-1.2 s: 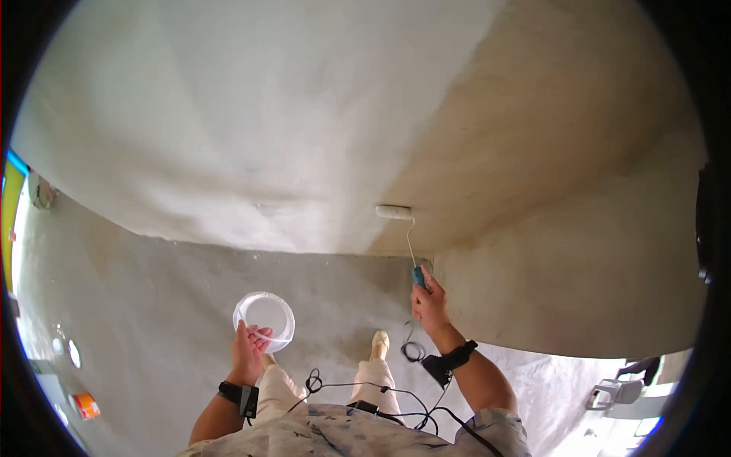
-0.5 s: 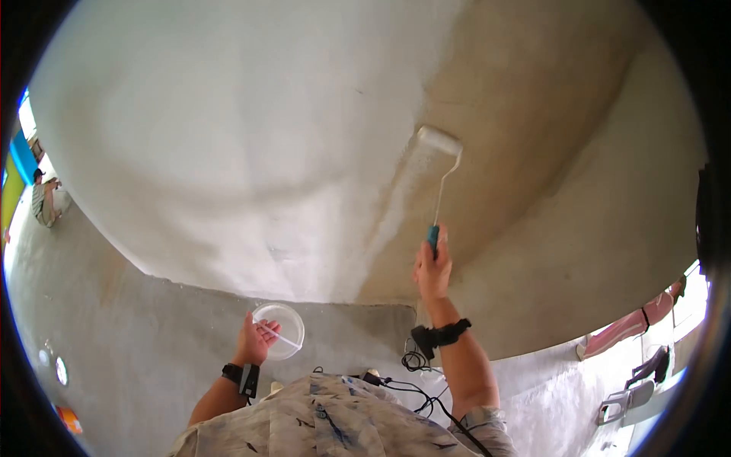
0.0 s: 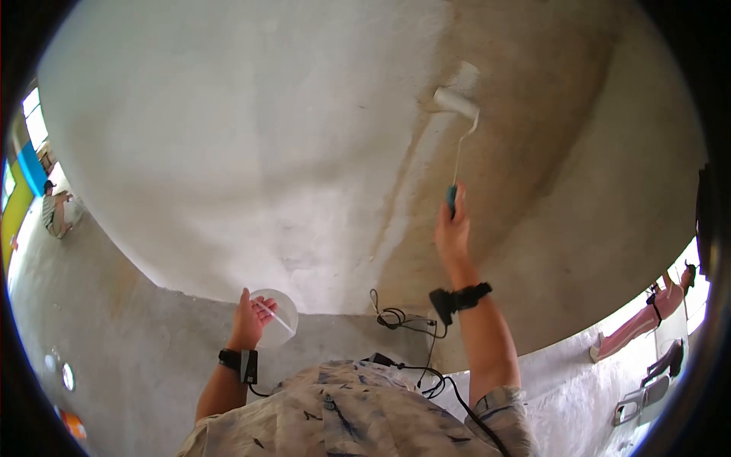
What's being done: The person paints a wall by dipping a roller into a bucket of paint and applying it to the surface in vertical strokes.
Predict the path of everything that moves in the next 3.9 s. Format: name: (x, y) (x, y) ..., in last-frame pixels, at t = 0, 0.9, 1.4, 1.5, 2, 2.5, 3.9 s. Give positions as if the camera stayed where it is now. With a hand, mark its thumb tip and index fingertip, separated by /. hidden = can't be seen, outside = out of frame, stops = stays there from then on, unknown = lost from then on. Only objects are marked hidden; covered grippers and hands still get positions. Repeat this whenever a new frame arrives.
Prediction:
small paint roller with teal handle: (459, 149) (315, 340) (283, 347) (285, 346) (295, 346) (298, 357) (394, 245)
small translucent plastic paint bucket: (270, 318) (266, 326) (262, 330) (263, 330) (263, 337) (264, 346) (272, 321)
right hand: (450, 203)/(461, 181) (346, 364)/(337, 345) (307, 362)/(302, 349) (310, 358)/(302, 342) (320, 382)/(320, 362) (326, 399)/(325, 379) (392, 290)/(401, 270)

